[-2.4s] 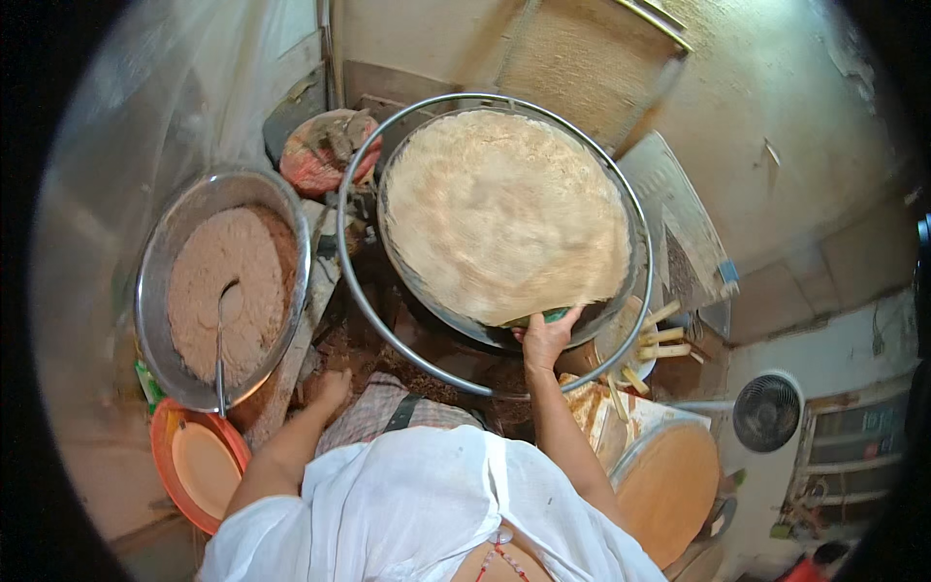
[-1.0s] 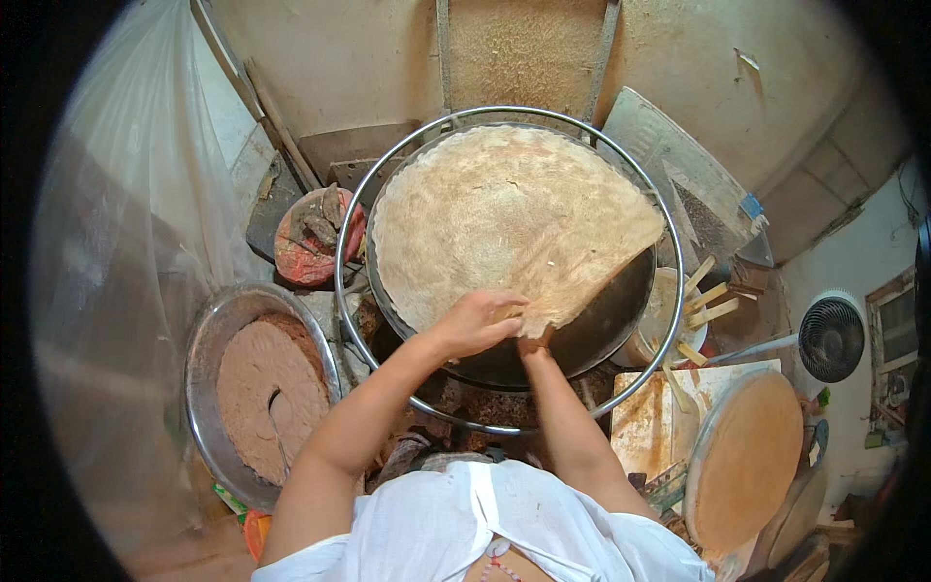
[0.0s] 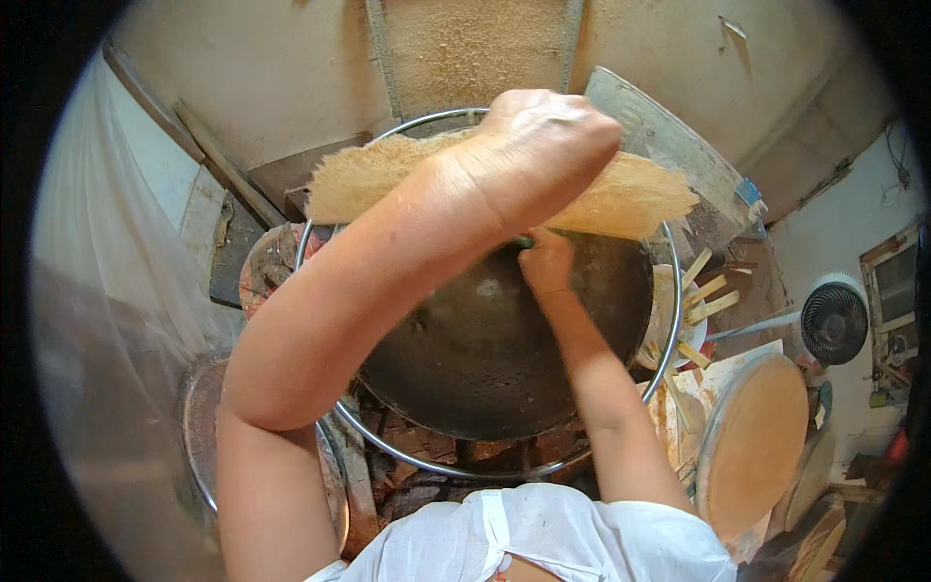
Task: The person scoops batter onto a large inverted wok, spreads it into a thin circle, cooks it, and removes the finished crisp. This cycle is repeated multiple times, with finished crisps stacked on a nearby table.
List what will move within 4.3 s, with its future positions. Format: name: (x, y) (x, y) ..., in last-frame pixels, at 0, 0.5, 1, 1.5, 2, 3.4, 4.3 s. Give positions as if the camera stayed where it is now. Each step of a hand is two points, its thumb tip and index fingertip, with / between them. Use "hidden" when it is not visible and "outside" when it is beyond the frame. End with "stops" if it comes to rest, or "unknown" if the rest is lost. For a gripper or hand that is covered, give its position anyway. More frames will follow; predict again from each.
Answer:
large thin round crisp: (502, 182) (500, 242) (488, 291) (483, 249) (746, 326) (751, 441) (751, 441)
green scraper: (522, 242) (712, 438) (671, 469) stops
left hand: (572, 156)/(568, 156) (521, 361)/(524, 358) (489, 429)/(487, 431) (456, 464)/(457, 463) (646, 415)/(653, 398) (540, 433)/(541, 439) (498, 377)/(504, 378)
right hand: (529, 253)/(521, 233) (707, 452)/(716, 444) (542, 425)/(548, 406) (548, 183)/(555, 191) (861, 379)/(857, 372) (626, 569)/(625, 569) (636, 573)/(637, 571)

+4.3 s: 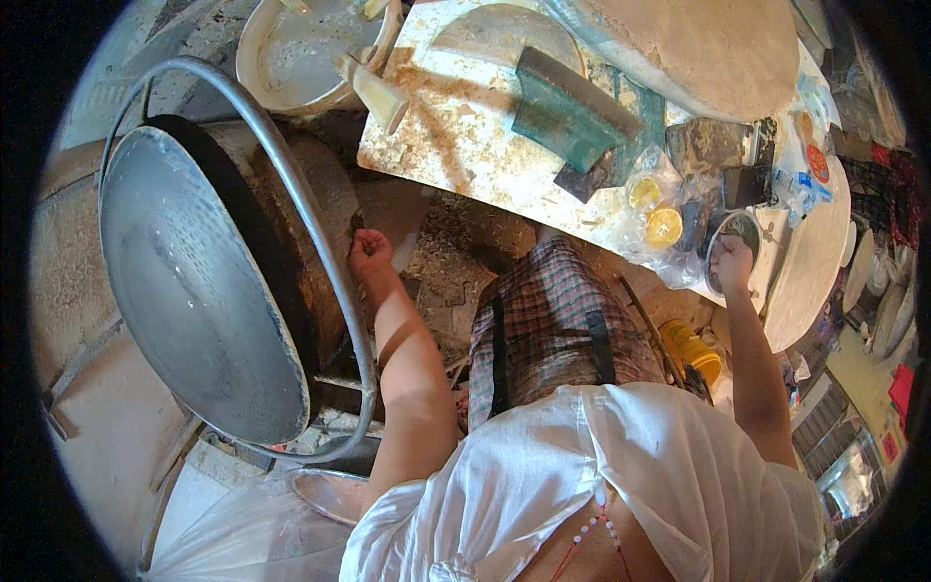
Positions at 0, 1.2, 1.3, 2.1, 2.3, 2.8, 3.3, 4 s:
metal ladle: (385, 486) (385, 486) (385, 486) (385, 486) (385, 486) (385, 486) (414, 490) (436, 483)
left hand: (357, 238)/(357, 235) (491, 247)/(497, 250) (482, 254)/(489, 257) (547, 348)/(574, 371) unknown
right hand: (716, 244)/(715, 239) (701, 236)/(703, 231) (698, 231)/(701, 227) (591, 319)/(594, 317) (579, 280)/(583, 290) (370, 39)/(381, 27) (408, 8)/(427, 8) (355, 79)/(355, 86)

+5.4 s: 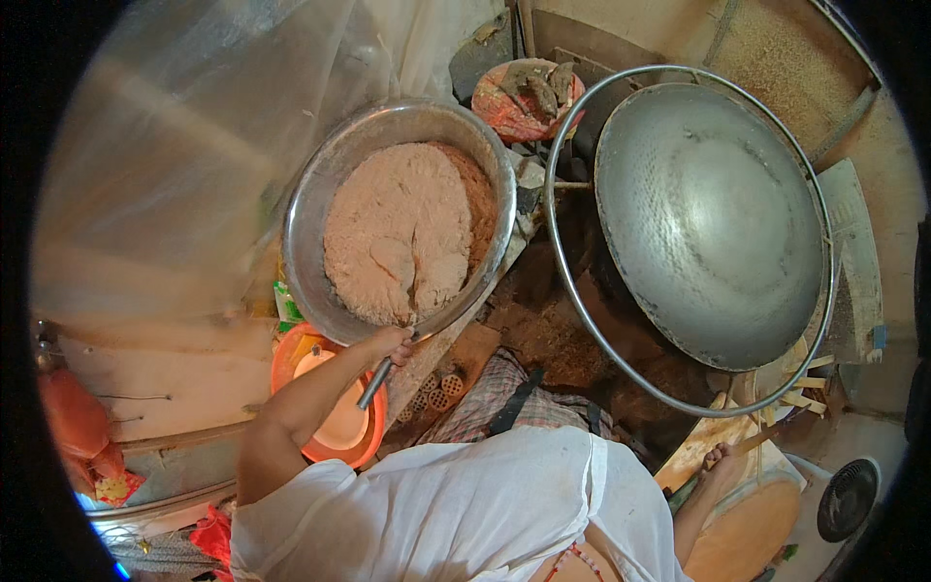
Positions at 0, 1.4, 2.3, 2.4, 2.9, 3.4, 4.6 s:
metal ladle: (400, 335) (604, 273) (456, 297) stops
long wooden spreader blade: (756, 438) (808, 379) (757, 321) (729, 331) (765, 310) (717, 304) (760, 315)
lump of pinkish dough: (393, 265) (746, 334) (776, 325) (775, 330) (774, 330) (764, 329) (769, 336)
left hand: (412, 331)/(404, 344) (593, 256)/(590, 278) (546, 248)/(531, 253) (550, 241)/(535, 244) (552, 264)/(550, 274) (525, 233)/(524, 245) (556, 243)/(544, 253)
right hand: (730, 441)/(726, 446) (748, 417)/(738, 419) (725, 393)/(707, 409) (712, 415)/(707, 416) (736, 390)/(727, 398) (705, 401)/(705, 398) (730, 393)/(723, 400)

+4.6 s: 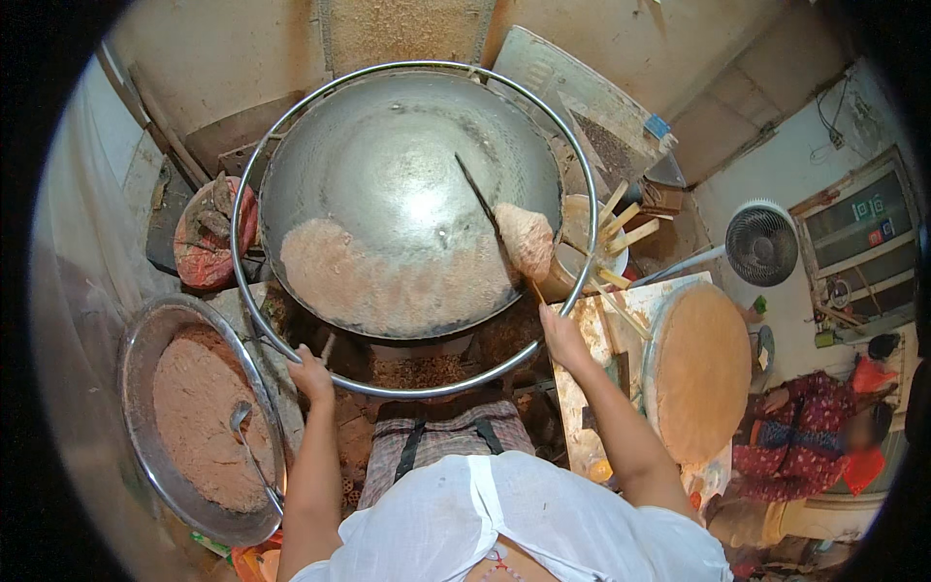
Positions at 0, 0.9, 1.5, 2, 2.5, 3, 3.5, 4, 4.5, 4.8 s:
large wok griddle with ring rail: (410, 207) (411, 205) (406, 210) (410, 226) (410, 210) (409, 208) (415, 207) (405, 210) stops
long wooden spreader blade: (502, 233) (453, 273) (498, 232) (504, 269) (500, 234) (450, 287) (496, 251) (470, 245) (497, 238) (501, 253)
lump of pinkish dough: (525, 240) (513, 250) (521, 231) (520, 242) (524, 239) (515, 248) (512, 250) (504, 249) (519, 242) (518, 246)
left hand: (298, 343)/(301, 355) (267, 357)/(284, 366) (271, 339)/(281, 349) (296, 349)/(315, 355) (299, 355)/(308, 354) (261, 351)/(278, 357) (280, 329)/(290, 342) (295, 347)/(299, 352) (275, 354)/(292, 361) (292, 339)/(296, 346)
right hand: (536, 314)/(539, 321) (518, 332)/(521, 342) (527, 312)/(530, 331) (548, 343)/(549, 355) (535, 315)/(539, 332) (519, 346)/(519, 343) (530, 316)/(535, 338) (508, 335)/(512, 334) (535, 318)/(539, 328) (540, 339)/(541, 343)

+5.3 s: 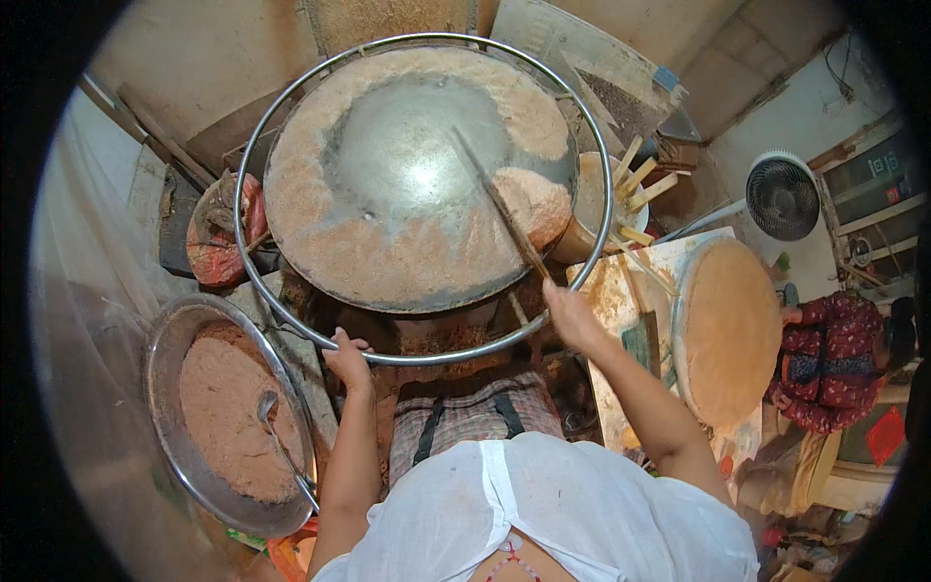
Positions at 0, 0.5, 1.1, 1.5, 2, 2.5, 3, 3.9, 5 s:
long wooden spreader blade: (502, 208) (500, 224) (458, 139) (506, 225) (534, 232) (452, 243) (503, 224) (456, 233) (452, 238)
lump of pinkish dough: (532, 205) (522, 220) (508, 197) (486, 206) (466, 212) (426, 207) (435, 208) (426, 206) (417, 213)
left hand: (329, 329)/(335, 334) (295, 330)/(311, 330) (286, 293)/(297, 310) (280, 294)/(296, 313) (277, 293)/(303, 308) (308, 317)/(337, 324) (385, 346)/(404, 369) (329, 335)/(359, 343) (419, 358)/(439, 386)
right hand: (550, 300)/(550, 301) (565, 306)/(562, 296) (544, 226)/(547, 245) (528, 309)/(540, 313) (530, 323)/(540, 328) (482, 329)/(499, 330) (508, 318)/(522, 322) (492, 315)/(508, 319) (494, 324)/(510, 328)

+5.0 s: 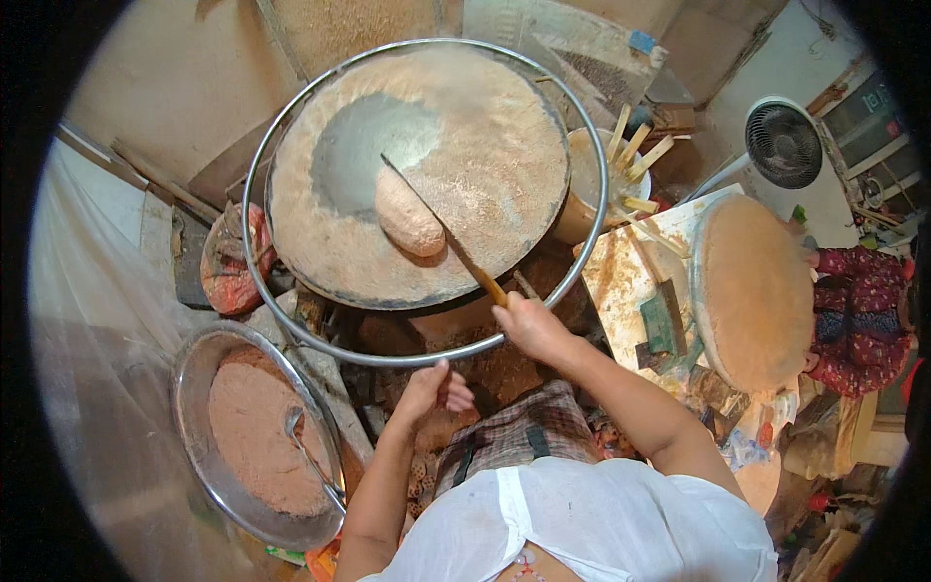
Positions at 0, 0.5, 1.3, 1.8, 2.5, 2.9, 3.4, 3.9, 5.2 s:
large wok griddle with ring rail: (417, 178) (419, 175) (421, 165) (411, 166) (412, 172) (418, 170) (430, 160) (417, 171) (412, 172)
long wooden spreader blade: (447, 233) (506, 235) (489, 232) (474, 221) (481, 218) (515, 210) (473, 215) (479, 184) (472, 207)
lump of pinkish dough: (409, 214) (421, 213) (451, 200) (437, 188) (429, 186) (440, 177) (438, 169) (435, 160) (423, 148)
left hand: (432, 356)/(456, 382) (388, 346)/(427, 364) (407, 333)/(443, 354) (372, 345)/(405, 353) (391, 349)/(426, 360) (423, 352)/(443, 372) (471, 333)/(495, 362) (405, 352)/(450, 367) (311, 491)/(310, 500)
right hand: (500, 312)/(517, 314) (516, 314)/(528, 321) (513, 310)/(520, 315) (513, 297)/(525, 303) (524, 293)/(540, 299) (533, 279)/(546, 287) (502, 285)/(514, 288) (521, 250)/(532, 258) (502, 272)/(517, 276)

